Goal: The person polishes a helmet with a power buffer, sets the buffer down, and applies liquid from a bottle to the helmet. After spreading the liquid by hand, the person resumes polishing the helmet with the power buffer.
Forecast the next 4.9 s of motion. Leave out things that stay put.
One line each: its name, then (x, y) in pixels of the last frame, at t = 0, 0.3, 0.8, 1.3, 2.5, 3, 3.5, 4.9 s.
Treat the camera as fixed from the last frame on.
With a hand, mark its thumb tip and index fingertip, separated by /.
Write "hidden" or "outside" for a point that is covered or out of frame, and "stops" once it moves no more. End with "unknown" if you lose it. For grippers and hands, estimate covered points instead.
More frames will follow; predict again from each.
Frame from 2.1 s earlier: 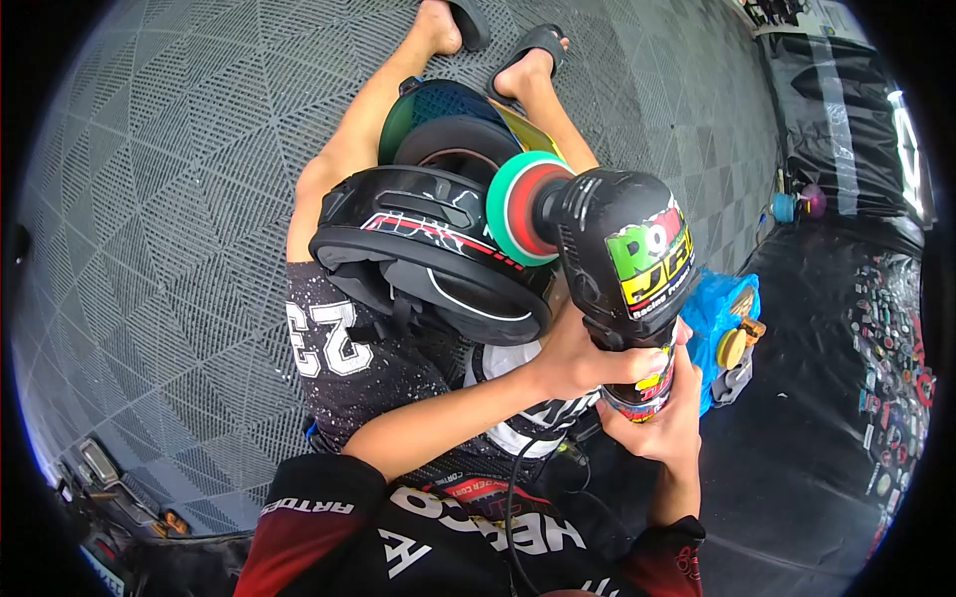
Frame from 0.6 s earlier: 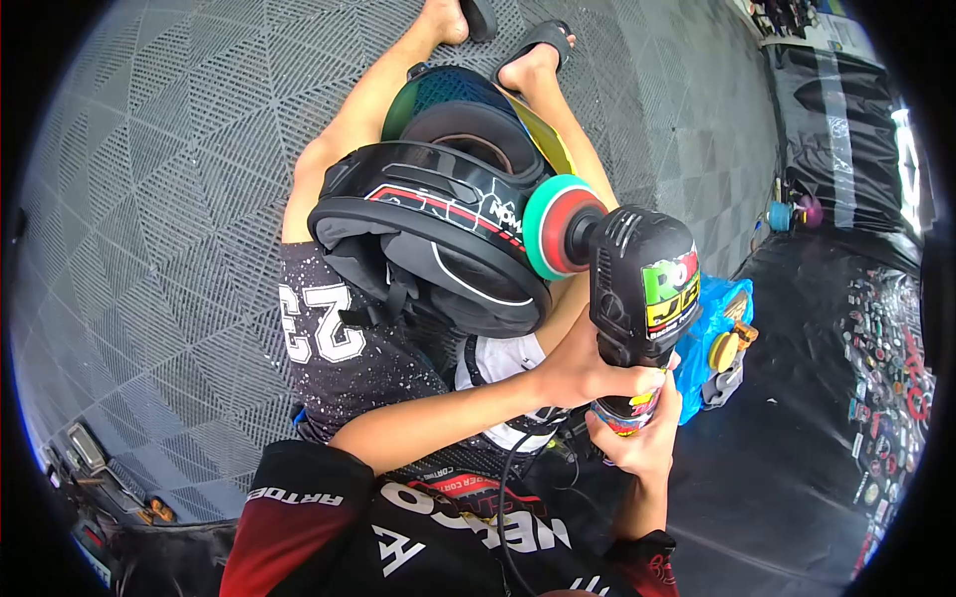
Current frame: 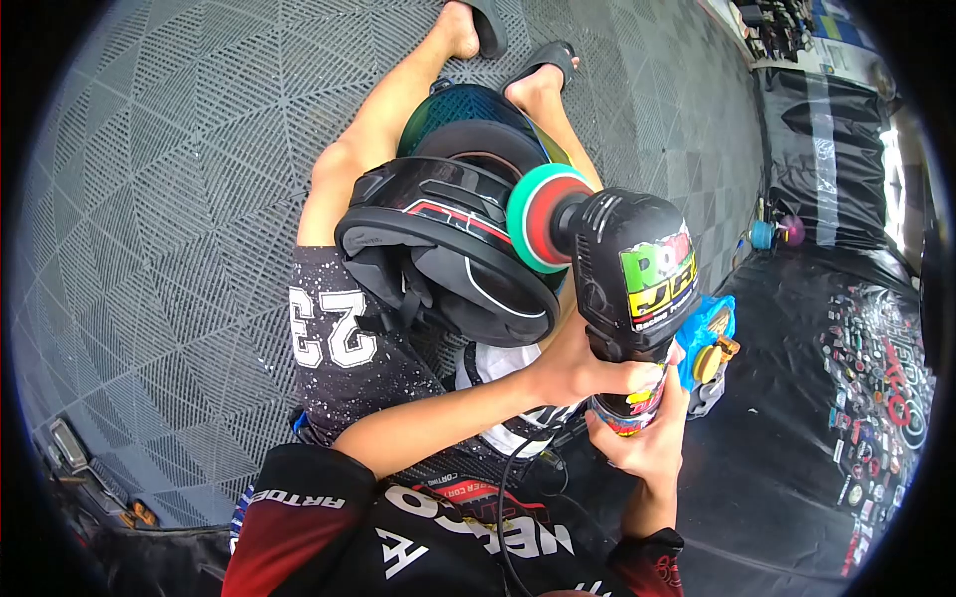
power buffer with green pad: (623, 281) (603, 264) (619, 291) (627, 307) (635, 270) (612, 233) (577, 196) (638, 288)
left hand: (652, 375)/(668, 313) (637, 372)/(660, 320) (643, 385)/(663, 337) (651, 388)/(665, 343) (662, 345)/(677, 318) (649, 319)/(673, 287) (616, 280)/(657, 257) (669, 356)/(678, 327)
right hand: (595, 408)/(647, 337) (586, 403)/(637, 323) (592, 409)/(645, 343) (592, 414)/(634, 358) (608, 392)/(651, 325) (606, 388)/(653, 299) (592, 363)/(650, 262) (617, 401)/(649, 335)

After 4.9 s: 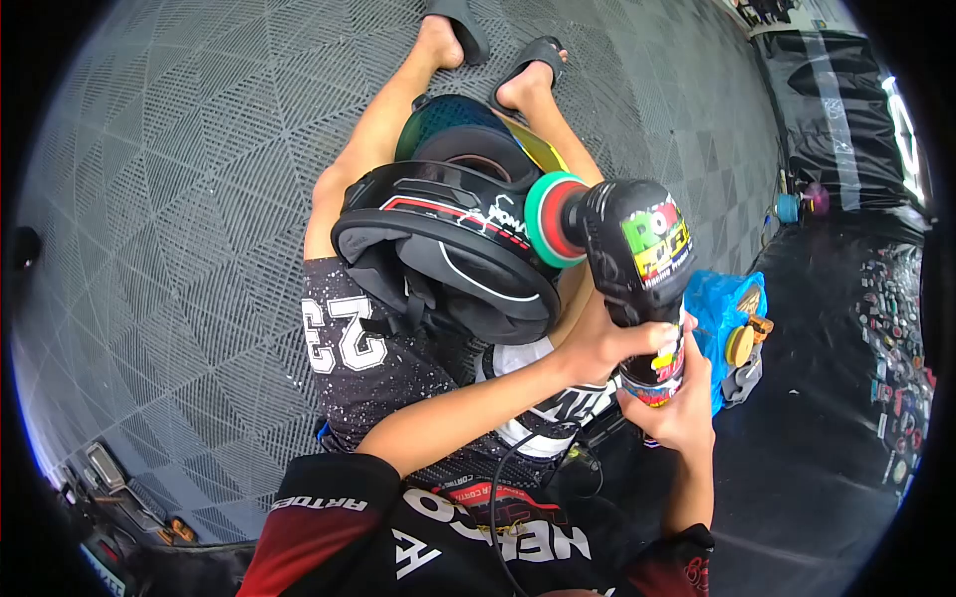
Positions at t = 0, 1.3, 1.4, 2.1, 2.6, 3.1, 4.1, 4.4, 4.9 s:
black helmet with iridescent visor: (451, 221) (451, 221) (451, 221) (451, 221) (451, 221) (476, 214) (478, 225) stops
power buffer with green pad: (632, 263) (628, 307) (629, 307) (636, 268) (706, 380) (692, 431) (667, 405) (683, 374) (660, 360)
left hand: (669, 331)/(681, 299) (666, 368)/(669, 318) (666, 367)/(668, 315) (670, 339)/(675, 287) (703, 451)/(703, 383) (470, 201)/(469, 174) (560, 455)/(533, 434) (642, 442)/(656, 372) (655, 419)/(661, 387)
right hand: (626, 387)/(654, 313) (615, 403)/(640, 342) (614, 404)/(640, 341) (622, 384)/(650, 315) (684, 432)/(703, 326) (692, 467)/(679, 401) (668, 449)/(644, 395) (668, 429)/(667, 383) (639, 405)/(707, 334)

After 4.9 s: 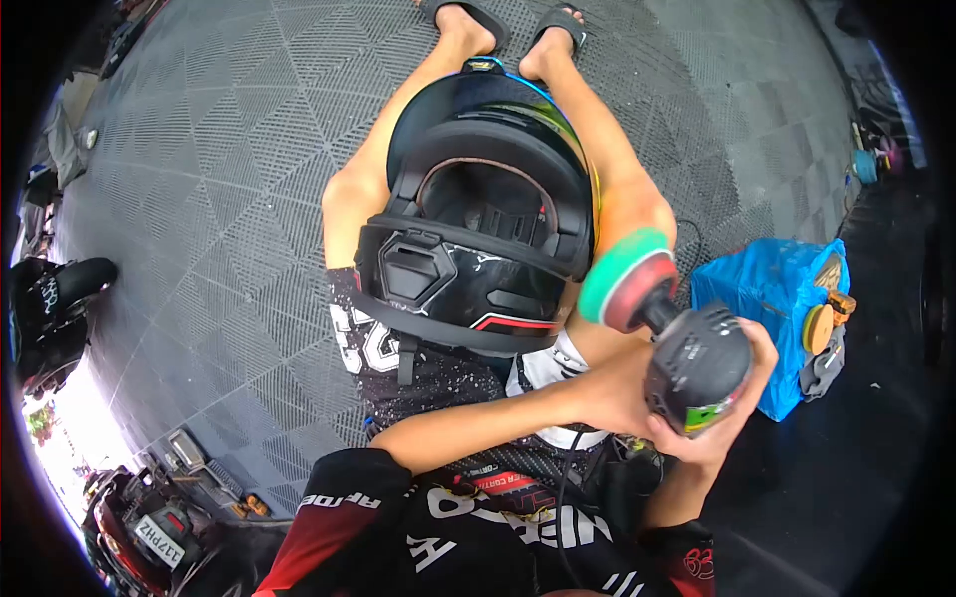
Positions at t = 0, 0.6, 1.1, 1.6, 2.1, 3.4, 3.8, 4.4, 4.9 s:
power buffer with green pad: (684, 354) (672, 317) (662, 289) (633, 257) (573, 231) (632, 266) (653, 287) (666, 308) (650, 405)
left hand: (676, 428)/(690, 388) (674, 410)/(690, 360) (685, 418)/(710, 334) (681, 416)/(708, 308) (646, 453)/(697, 342) (672, 427)/(707, 340) (679, 413)/(701, 334) (680, 416)/(700, 361) (658, 467)/(667, 437)
right hand: (648, 410)/(744, 321) (635, 383)/(720, 277) (628, 379)/(723, 238) (592, 357)/(696, 175) (511, 357)/(629, 113) (599, 367)/(698, 193) (626, 371)/(721, 223) (642, 373)/(726, 267) (641, 453)/(672, 349)

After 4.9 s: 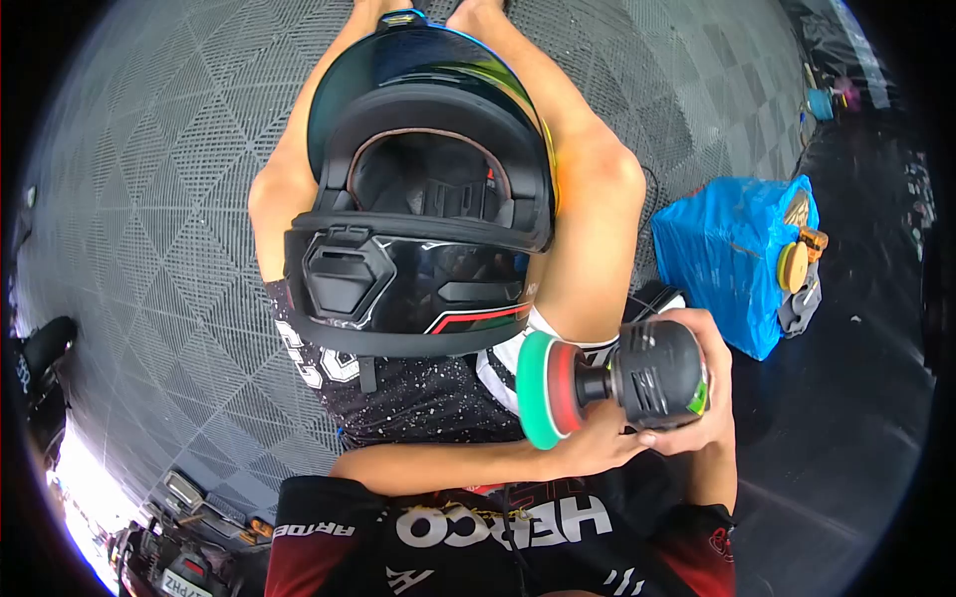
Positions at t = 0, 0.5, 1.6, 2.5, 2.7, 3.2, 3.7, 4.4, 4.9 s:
power buffer with green pad: (639, 376) (634, 338) (635, 375) (623, 333) (635, 331) (611, 294) (637, 315) (635, 228) (617, 282)
left hand: (655, 436)/(659, 402) (653, 418)/(650, 372) (653, 461)/(664, 425) (706, 477)/(754, 454) (716, 460)/(758, 436) (699, 498)/(740, 472) (736, 476)/(772, 452) (770, 446)/(804, 321) (712, 453)/(751, 412)
right hand: (640, 433)/(658, 317) (637, 382)/(647, 287) (610, 445)/(661, 314) (555, 507)/(599, 197) (567, 509)/(566, 161) (580, 488)/(593, 105) (504, 538)/(499, 139) (562, 407)/(600, 85) (548, 479)/(582, 123)

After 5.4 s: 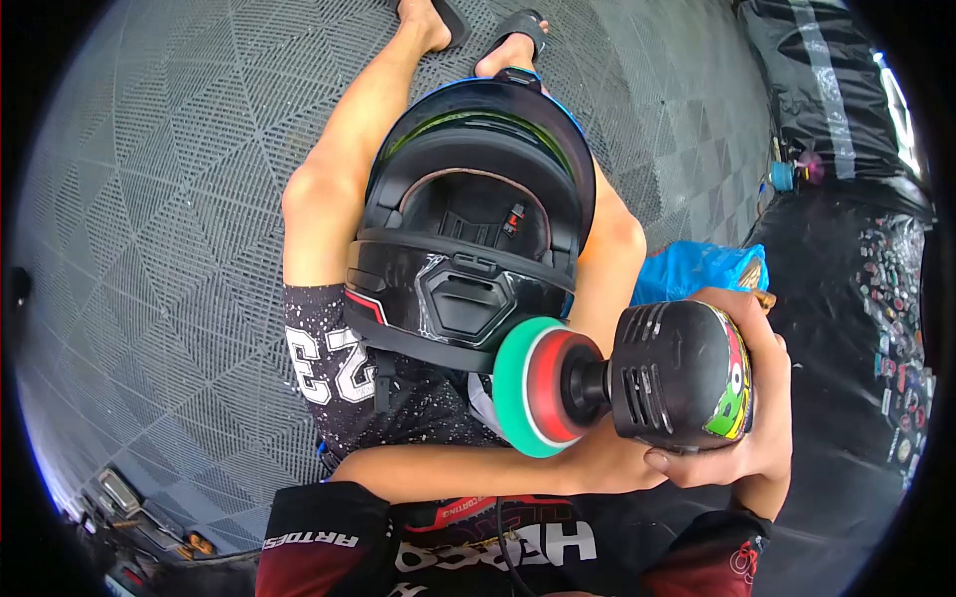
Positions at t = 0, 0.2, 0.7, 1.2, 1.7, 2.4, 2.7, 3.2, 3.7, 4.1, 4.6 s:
power buffer with green pad: (657, 378) (646, 393) (601, 415) (609, 390) (604, 389) (658, 332) (662, 331) (665, 303) (635, 309) (642, 310) (678, 334)
left hand: (673, 467)/(699, 442) (654, 469)/(673, 450) (611, 475)/(626, 459) (616, 457)/(632, 440) (610, 461)/(625, 440) (654, 411)/(670, 374) (658, 413)/(678, 374) (660, 410)/(689, 369) (652, 414)/(679, 372) (652, 408)/(677, 367) (666, 413)/(681, 355)
right hand: (655, 455)/(688, 304) (657, 465)/(677, 331) (643, 464)/(675, 343) (641, 428)/(646, 340) (639, 431)/(650, 339) (645, 371)/(695, 299) (641, 373)/(720, 294) (645, 355)/(741, 253) (629, 371)/(740, 259) (641, 362)/(728, 263) (660, 392)/(741, 301)

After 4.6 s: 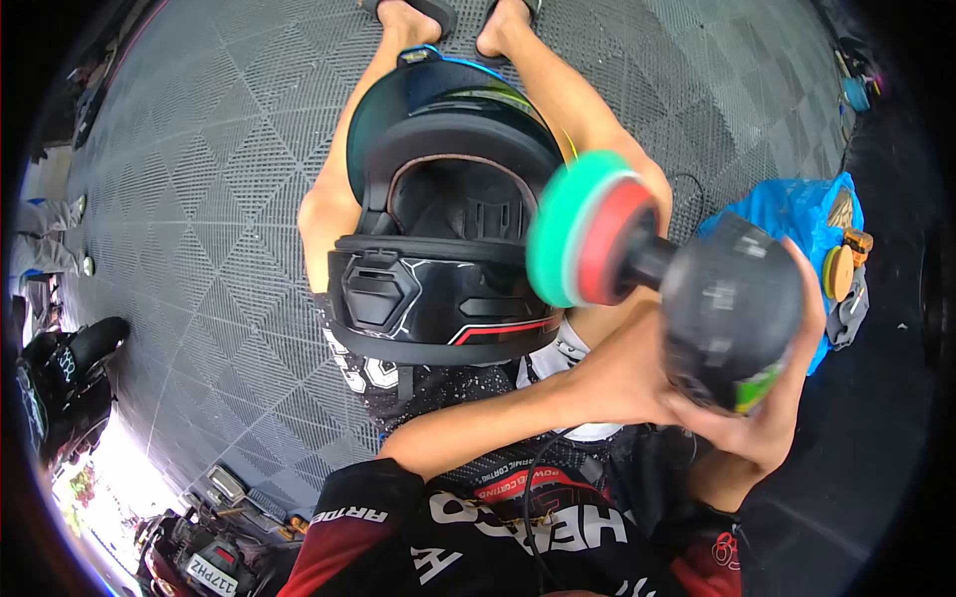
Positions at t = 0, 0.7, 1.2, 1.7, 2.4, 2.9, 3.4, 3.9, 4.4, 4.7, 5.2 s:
black helmet with iridescent visor: (445, 213) (445, 213) (459, 224) (459, 210) (486, 234) (496, 236) (462, 237) (453, 233) (451, 203) stops
power buffer with green pad: (708, 301) (732, 358) (679, 347) (692, 352) (693, 350) (646, 300) hidden hidden hidden hidden (669, 365)
left hand: (701, 410)/(724, 330) (336, 306)/(344, 257) (323, 219)/(359, 239) (578, 325)/(529, 323) (549, 306)/(482, 267) (558, 368)/(524, 311) (410, 260)/(393, 204) (270, 318)/(317, 300) (378, 292)/(398, 256) (365, 309)/(400, 256) (330, 297)/(379, 236)
right hand: (678, 384)/(787, 245) (773, 363)/(742, 286) (718, 323)/(675, 288) (719, 348)/(685, 312) (721, 342)/(690, 311) (666, 296)/(630, 288) (661, 308)/(659, 303) (480, 309)/(482, 274) (542, 248)/(539, 246) (545, 243)/(544, 248) (736, 261)/(735, 249)

